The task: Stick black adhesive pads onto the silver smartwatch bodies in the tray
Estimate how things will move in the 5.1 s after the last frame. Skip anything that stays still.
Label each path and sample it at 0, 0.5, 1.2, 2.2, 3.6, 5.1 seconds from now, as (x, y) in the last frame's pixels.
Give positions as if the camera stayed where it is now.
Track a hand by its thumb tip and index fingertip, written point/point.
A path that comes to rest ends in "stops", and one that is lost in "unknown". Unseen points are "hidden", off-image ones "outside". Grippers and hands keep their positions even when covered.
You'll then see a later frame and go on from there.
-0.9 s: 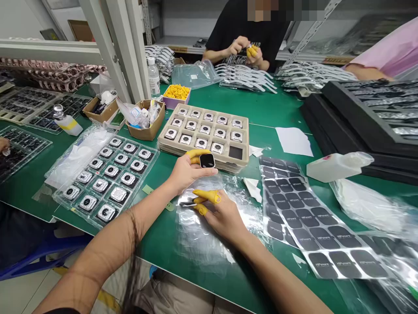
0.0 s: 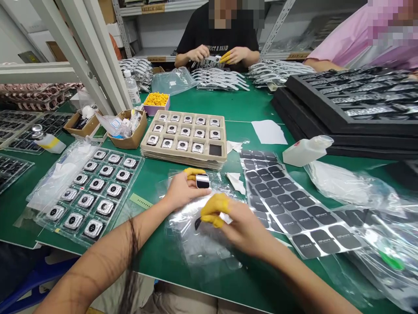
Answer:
silver smartwatch body: (202, 181) (209, 188) (209, 190) (204, 183) (216, 148) (216, 148)
silver smartwatch body: (197, 147) (197, 147) (197, 147) (197, 147) (209, 183) (194, 161)
black adhesive pad: (198, 223) (214, 186) (210, 190) (204, 183) (216, 147) (216, 147)
left hand: (212, 193)/(204, 175) (215, 200)/(211, 182) (216, 202)/(212, 185) (214, 197)/(206, 178) (219, 199)/(211, 189) (201, 171)/(193, 156)
right hand: (204, 209)/(200, 212) (221, 182)/(218, 180) (215, 185)/(214, 184) (214, 189)/(210, 175) (214, 184)/(211, 176) (194, 187)/(195, 180)

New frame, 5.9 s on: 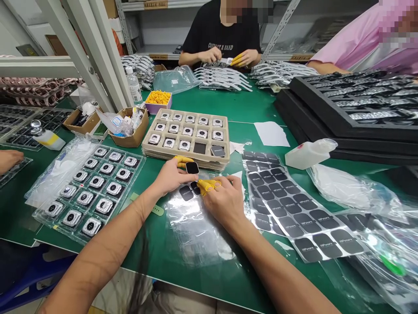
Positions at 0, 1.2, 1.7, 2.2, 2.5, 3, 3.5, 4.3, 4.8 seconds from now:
silver smartwatch body: (192, 167) (212, 190) (213, 190) (212, 191) (211, 189) (208, 184) (199, 146) stops
silver smartwatch body: (184, 146) (184, 146) (184, 146) (184, 146) (184, 146) (184, 146) (192, 157) (207, 179) (211, 187)
black adhesive pad: (195, 187) (216, 189) (214, 190) (213, 191) (211, 189) (207, 184) (200, 145) stops
left hand: (199, 179)/(193, 164) (217, 202)/(215, 184) (217, 203)/(216, 184) (219, 204)/(216, 185) (218, 202)/(213, 183) (217, 199)/(209, 178) (200, 154)/(199, 135) (219, 197)/(206, 183) (218, 202)/(212, 180)
right hand: (206, 187)/(199, 188) (220, 185)/(218, 185) (217, 185)/(217, 185) (216, 186)/(217, 186) (224, 183)/(229, 175) (218, 189)/(215, 174) (204, 197)/(200, 185) (215, 184)/(213, 174) (221, 187)/(216, 186)

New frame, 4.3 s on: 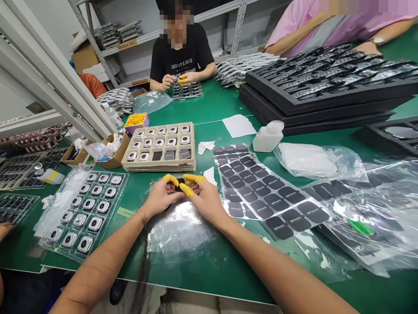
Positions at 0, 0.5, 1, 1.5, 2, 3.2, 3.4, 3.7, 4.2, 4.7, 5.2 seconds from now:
silver smartwatch body: (179, 183) (181, 189) (177, 184) (176, 187) (172, 180) (164, 173) (166, 176) (179, 189) stops
black adhesive pad: (165, 207) (165, 207) (165, 207) (165, 207) (165, 207) (166, 214) (166, 216) (180, 188) stops
small white wiping cloth: (210, 175) (210, 175) (212, 184) (194, 192) (209, 176) stops
left hand: (188, 197)/(178, 187) (189, 201)/(186, 183) (185, 196)/(180, 180) (185, 199)/(182, 183) (177, 189)/(172, 176) (172, 182)/(165, 170) (174, 184)/(168, 173) (187, 199)/(181, 184) stops
right hand: (184, 186)/(183, 177) (188, 187)/(183, 188) (197, 186)/(197, 178) (184, 185)/(181, 185) (198, 177)/(197, 175) (174, 217)/(169, 221) (171, 214)/(171, 215) (181, 187)/(188, 180) stops

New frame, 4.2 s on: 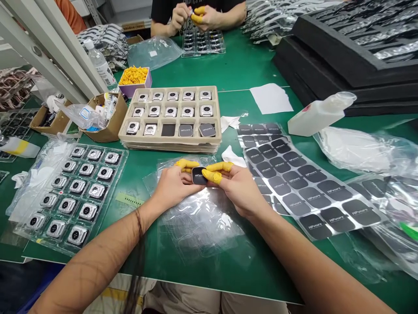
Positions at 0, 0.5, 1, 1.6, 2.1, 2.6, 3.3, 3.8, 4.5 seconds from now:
silver smartwatch body: (199, 175) (199, 175) (199, 175) (199, 174) (197, 176) (184, 156) (165, 130) stops
silver smartwatch body: (150, 129) (150, 129) (150, 129) (150, 129) (150, 129) (160, 136) (175, 149) (198, 170) (191, 171)
black adhesive pad: (200, 175) (199, 175) (199, 175) (199, 174) (197, 176) (184, 156) (165, 129) stops
small white wiping cloth: (233, 157) (233, 157) (233, 157) (233, 157) (233, 157) (233, 157) (233, 157) (233, 157) (195, 168)
right hand: (203, 174)/(205, 170) (202, 173)/(205, 170) (202, 174)/(206, 167) (204, 167)/(204, 161) (203, 168)/(202, 162) (201, 173)/(195, 173) (210, 163)/(202, 157) (207, 174)/(203, 174) (203, 173)/(195, 170)

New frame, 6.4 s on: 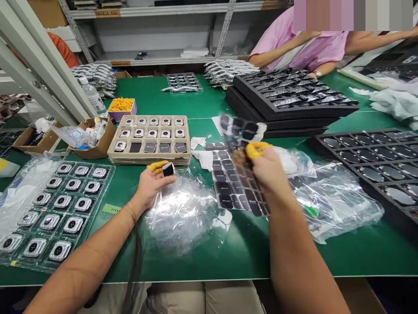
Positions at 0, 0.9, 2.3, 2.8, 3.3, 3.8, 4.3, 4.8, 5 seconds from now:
silver smartwatch body: (168, 170) (179, 178) (183, 184) stops
black adhesive pad: hidden (194, 232) (189, 179) (186, 184) stops
clear sheet of black pads: (230, 183) (172, 214) stops
long sheet of black pads: (244, 153) (245, 175) stops
left hand: (176, 179)/(167, 164) (187, 189)/(178, 174) (188, 195)/(184, 178) stops
right hand: (250, 145)/(243, 147) (199, 237)/(189, 218) (190, 174)/(192, 171) (186, 180)/(188, 178) stops

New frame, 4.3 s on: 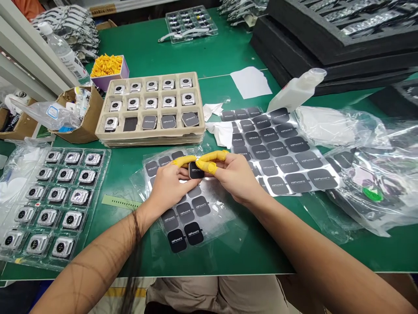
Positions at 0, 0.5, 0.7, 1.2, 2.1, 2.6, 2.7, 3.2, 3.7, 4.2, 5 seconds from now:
silver smartwatch body: (195, 170) (196, 171) (196, 170) (194, 167) (145, 140) (124, 125) stops
silver smartwatch body: (111, 124) (111, 124) (111, 124) (111, 124) (111, 124) (111, 124) (111, 124) (103, 123) (183, 173) (186, 175) (178, 174)
black adhesive pad: (196, 170) (197, 171) (196, 170) (194, 167) (145, 140) (124, 125) stops
small white wiping cloth: (221, 133) (221, 133) (221, 133) (221, 133) (221, 133) (221, 133) (221, 133) (221, 133) (221, 133) (221, 133) (179, 171)
clear sheet of black pads: (180, 204) (180, 204) (180, 204) (180, 204) (180, 204) (148, 199) (162, 202) (169, 203) (175, 208) stops
left hand: (201, 182)/(198, 163) (200, 182)/(198, 163) (200, 181)/(197, 162) (200, 180)/(194, 159) (161, 152)/(144, 132) (116, 128)/(108, 119) (110, 133)/(107, 122) (107, 133)/(106, 121) (193, 183)/(190, 168) (199, 188)/(189, 168) (196, 188)/(188, 168)
right hand: (197, 164)/(199, 161) (199, 164)/(200, 162) (198, 164)/(200, 161) (209, 153)/(211, 145) (188, 174)/(187, 172) (181, 235)/(171, 215) (179, 221)/(175, 209) (185, 210)/(175, 193) (187, 174)/(183, 161) (195, 172)/(192, 173) (193, 171)/(188, 172)

